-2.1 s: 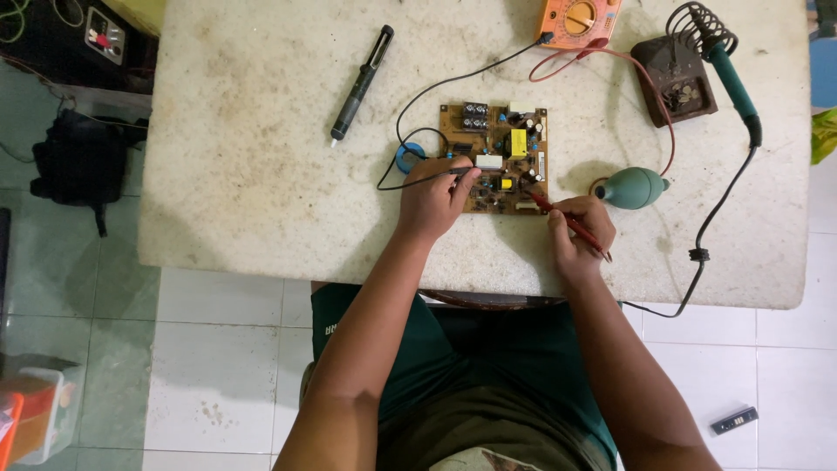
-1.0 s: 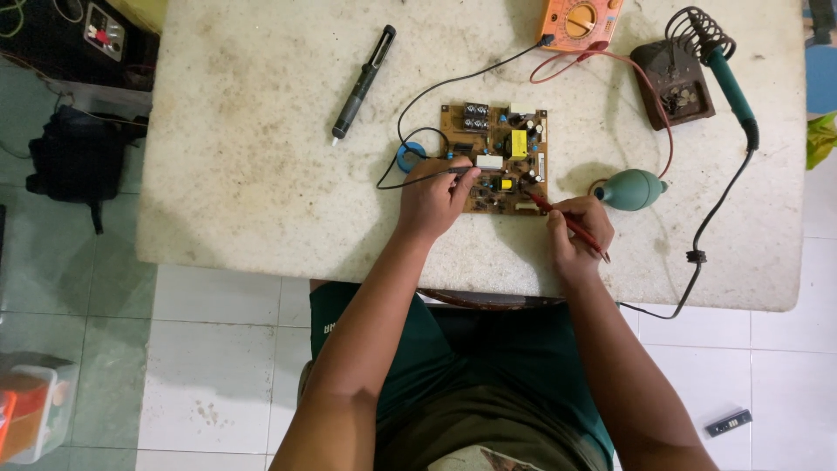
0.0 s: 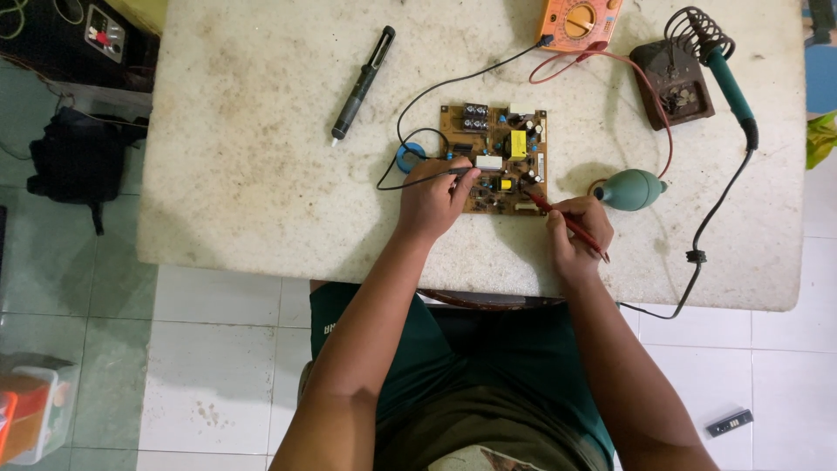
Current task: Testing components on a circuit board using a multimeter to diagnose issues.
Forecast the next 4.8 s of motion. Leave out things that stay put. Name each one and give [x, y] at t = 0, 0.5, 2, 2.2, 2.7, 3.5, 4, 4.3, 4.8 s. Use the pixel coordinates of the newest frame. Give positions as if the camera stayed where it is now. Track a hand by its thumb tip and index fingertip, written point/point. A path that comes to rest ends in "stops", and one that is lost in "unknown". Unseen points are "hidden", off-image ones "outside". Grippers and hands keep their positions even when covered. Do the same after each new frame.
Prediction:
black multimeter probe: [455, 171] [454, 171] [456, 171] [456, 172] [455, 172] [455, 172] [454, 171] [454, 172] [461, 187]
left hand: [477, 168]/[471, 173] [476, 169]/[472, 172] [477, 168]/[471, 171] [478, 169]/[472, 171] [477, 169]/[472, 170] [477, 169]/[471, 171] [477, 170]/[472, 171] [478, 168]/[472, 171] [484, 188]/[483, 190]

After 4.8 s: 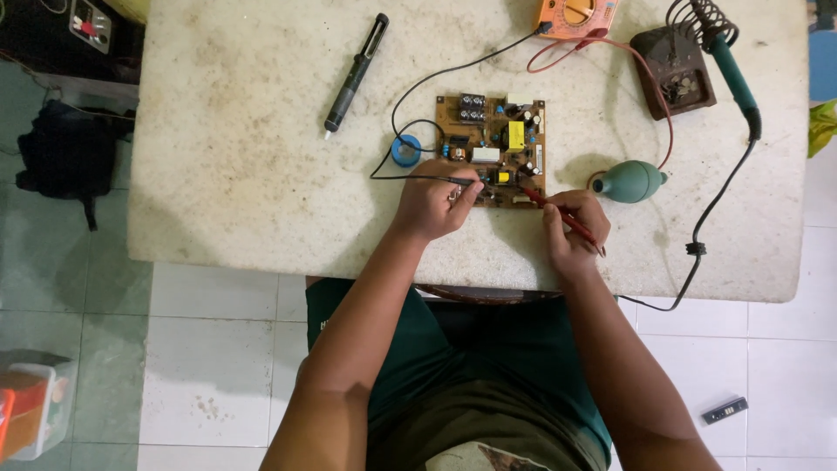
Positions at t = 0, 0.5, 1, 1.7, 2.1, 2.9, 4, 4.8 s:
red multimeter probe: [562, 216] [563, 217] [562, 216] [561, 228] [565, 224] [550, 238] [554, 234] [554, 232]
right hand: [550, 202]/[550, 204] [549, 203]/[551, 204] [549, 203]/[550, 202] [544, 217]/[545, 217] [548, 211]/[550, 215] [540, 227]/[539, 230] [541, 221]/[540, 224] [541, 220]/[540, 223]

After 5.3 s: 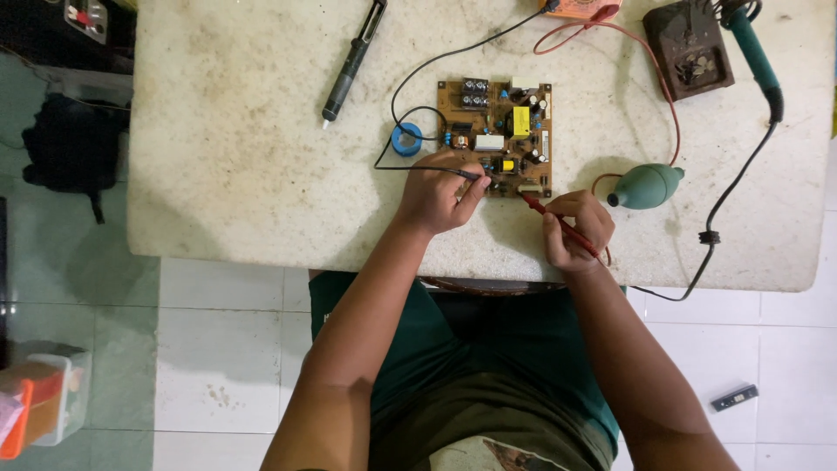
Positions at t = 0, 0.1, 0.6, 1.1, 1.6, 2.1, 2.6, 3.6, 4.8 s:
red multimeter probe: [560, 224] [561, 224] [559, 224] [549, 227] stops
right hand: [548, 211]/[546, 212] [548, 211]/[546, 212] [547, 211]/[545, 212] [535, 218]/[535, 218] [527, 213]/[525, 213] stops

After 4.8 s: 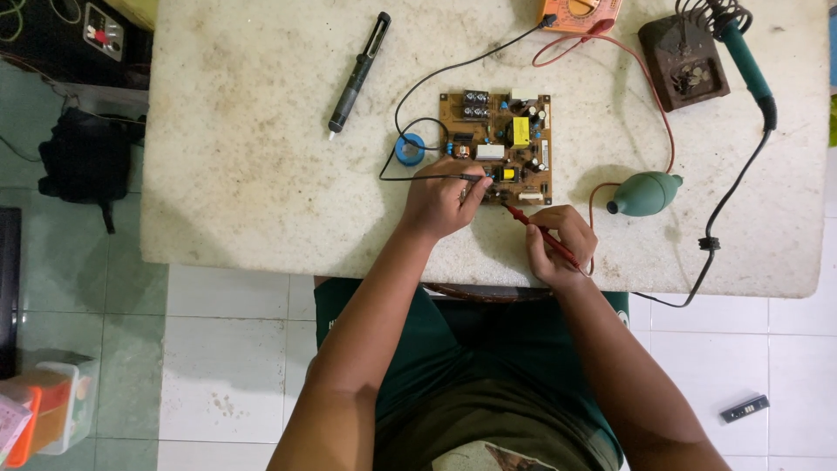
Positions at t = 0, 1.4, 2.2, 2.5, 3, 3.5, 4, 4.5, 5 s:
red multimeter probe: [543, 234] [610, 167] [600, 127] [600, 127] [600, 127] [600, 127] [600, 127] [600, 127] [612, 158]
right hand: [530, 220]/[528, 220] [631, 167]/[623, 182] [544, 164]/[597, 149] [570, 233]/[568, 225] outside unknown

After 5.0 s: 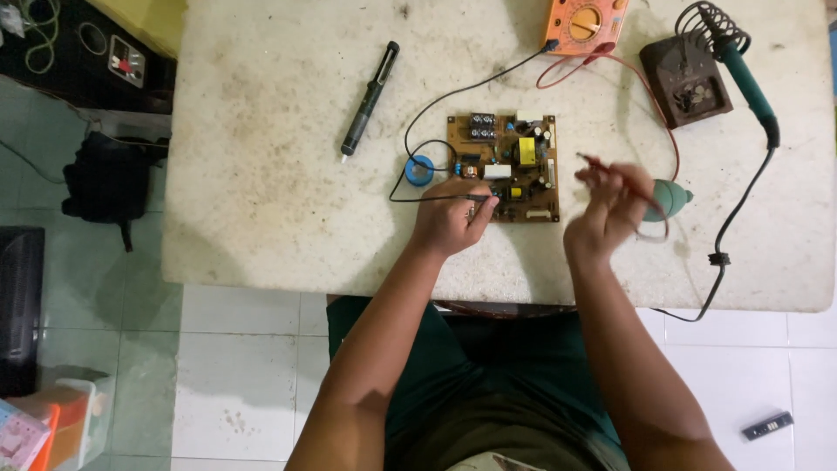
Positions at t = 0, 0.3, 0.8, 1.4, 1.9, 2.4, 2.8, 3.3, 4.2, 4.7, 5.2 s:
black multimeter probe: [475, 198] [471, 197] [476, 199] [473, 196] [437, 183] [370, 74] [350, 97] [371, 167] [409, 198] [434, 229] [442, 230]
red multimeter probe: [617, 178] [580, 256] [557, 255] [555, 257] [600, 210] [565, 78] hidden hidden [589, 253] [568, 275] [554, 278]
brown circuit board: [502, 169] [502, 169] [502, 169] [502, 169] [502, 169] [502, 170] [511, 182] [503, 195] [516, 189] stops
left hand: [495, 199]/[492, 202] [492, 197]/[491, 197] [497, 197]/[494, 199] [494, 195]/[491, 196] [455, 174]/[456, 166] [382, 69]/[389, 75] [356, 90]/[365, 89] [386, 148]/[390, 145] [423, 189]/[424, 182] [450, 225]/[452, 223] [459, 226]/[462, 225]
right hand: [622, 180]/[621, 171] [554, 237]/[569, 247] [535, 237]/[538, 244] [538, 235]/[541, 245] [602, 190]/[587, 192] [550, 127]/[544, 139] [558, 127]/[589, 156] [564, 210]/[570, 214] [563, 246]/[572, 251] [539, 262]/[551, 267] [537, 263]/[540, 271]

